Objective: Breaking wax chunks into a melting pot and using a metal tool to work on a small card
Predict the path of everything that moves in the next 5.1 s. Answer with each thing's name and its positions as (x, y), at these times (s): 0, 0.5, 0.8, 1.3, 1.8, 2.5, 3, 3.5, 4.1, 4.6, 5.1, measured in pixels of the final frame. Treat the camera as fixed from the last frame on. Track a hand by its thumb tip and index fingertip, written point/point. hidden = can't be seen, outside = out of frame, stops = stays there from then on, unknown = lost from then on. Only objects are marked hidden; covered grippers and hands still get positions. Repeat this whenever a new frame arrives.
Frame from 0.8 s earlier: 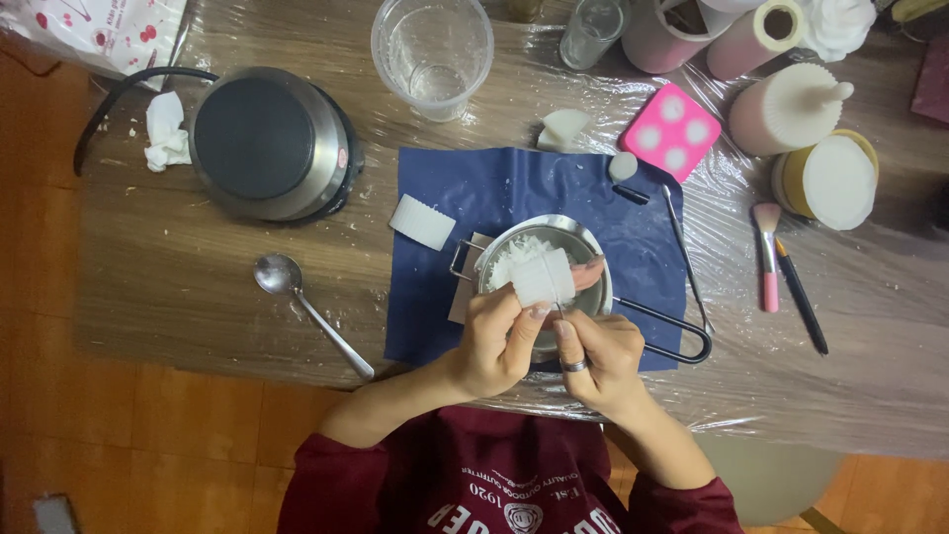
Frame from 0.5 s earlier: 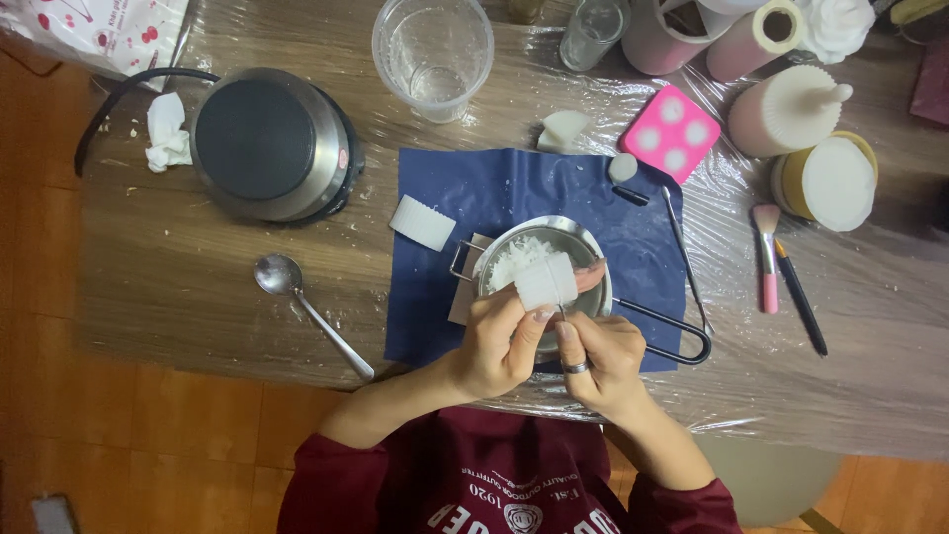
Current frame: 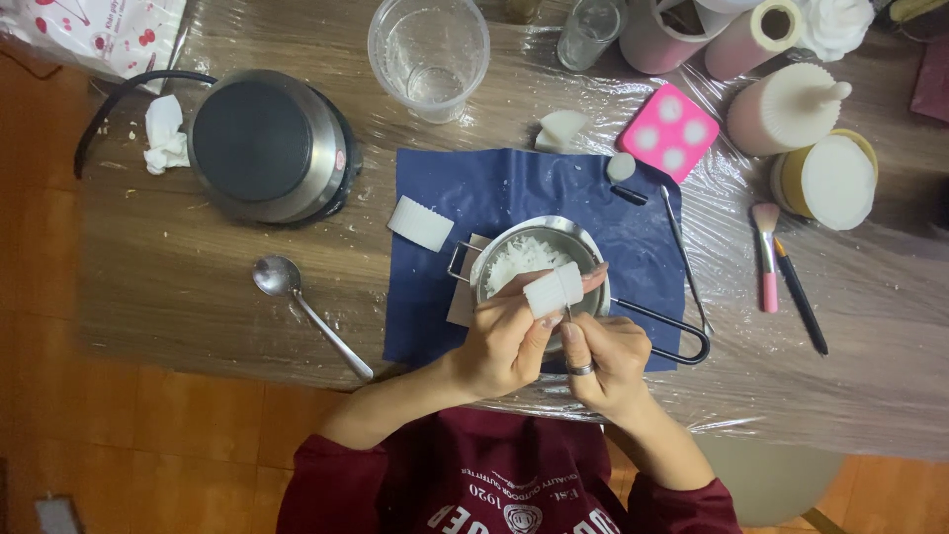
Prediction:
white ribbed wax piece: (553, 291) (544, 272) (526, 261) (528, 266) (536, 271) (544, 281) (576, 289) (592, 295) (529, 259) (534, 267) (540, 271)
small thin metal blade tool: (569, 311) (578, 324) (553, 304) (551, 303) (553, 304) (562, 308) (587, 305) (608, 299) (555, 301) stops
left hand: (558, 306)/(567, 312) (558, 302)/(569, 307) (548, 301)/(556, 308) (554, 302)/(560, 311) (560, 301)/(562, 313) (564, 298)/(562, 315) (577, 303)/(576, 302) (584, 307)/(594, 291) (543, 281)/(574, 244) (549, 288)/(571, 261) (548, 287)/(563, 291)
right hand: (574, 329)/(560, 352) (592, 338)/(559, 352) (559, 326)/(532, 337) (556, 326)/(532, 334) (562, 325)/(544, 337) (569, 324)/(558, 350) (590, 320)/(576, 348) (613, 315)/(588, 345) (558, 320)/(543, 335) (560, 320)/(546, 337) (565, 320)/(555, 344)

